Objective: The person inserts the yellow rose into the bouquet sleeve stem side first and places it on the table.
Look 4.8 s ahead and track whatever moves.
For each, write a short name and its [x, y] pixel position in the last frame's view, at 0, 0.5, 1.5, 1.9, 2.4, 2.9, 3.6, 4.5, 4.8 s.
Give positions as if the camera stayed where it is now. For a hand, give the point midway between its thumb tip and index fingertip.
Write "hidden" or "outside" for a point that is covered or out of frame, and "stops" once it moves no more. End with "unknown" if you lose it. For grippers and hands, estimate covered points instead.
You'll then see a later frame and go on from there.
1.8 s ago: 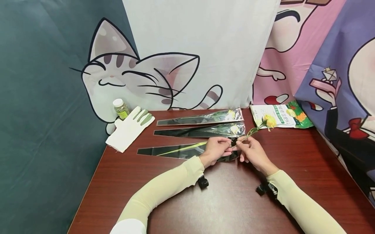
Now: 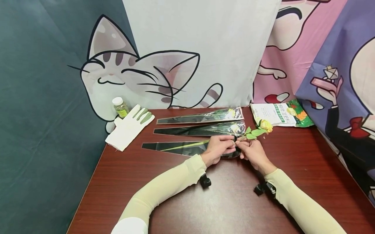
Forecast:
yellow rose: [213, 141] [212, 140] [209, 140] [207, 139] stops
right hand: [236, 142] [236, 141] [238, 142] [237, 142] [243, 139] [239, 143] [240, 145] [239, 143] [243, 139]

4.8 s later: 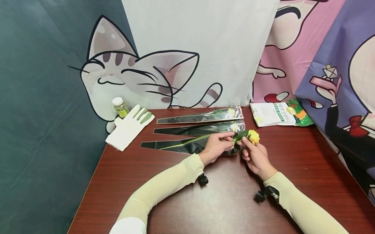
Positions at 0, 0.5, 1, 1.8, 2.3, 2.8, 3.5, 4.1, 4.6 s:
yellow rose: [207, 136] [206, 136] [205, 135] [203, 136] [203, 136] [202, 137] [202, 138] [202, 138] [201, 141]
right hand: [243, 139] [239, 142] [237, 142] [243, 142] [242, 143] [237, 144] [240, 142] [236, 142] [235, 143]

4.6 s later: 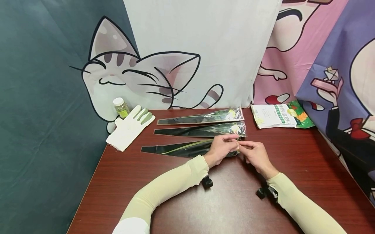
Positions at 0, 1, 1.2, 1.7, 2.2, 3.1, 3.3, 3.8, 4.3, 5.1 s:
left hand: [239, 141] [241, 141] [241, 142] [239, 141] [242, 144] [242, 142] [237, 140] [218, 138] [208, 147] [200, 148]
right hand: [235, 144] [239, 147] [239, 147] [238, 148] [238, 149] [239, 148] [242, 147] [249, 143] [245, 145] [246, 148]

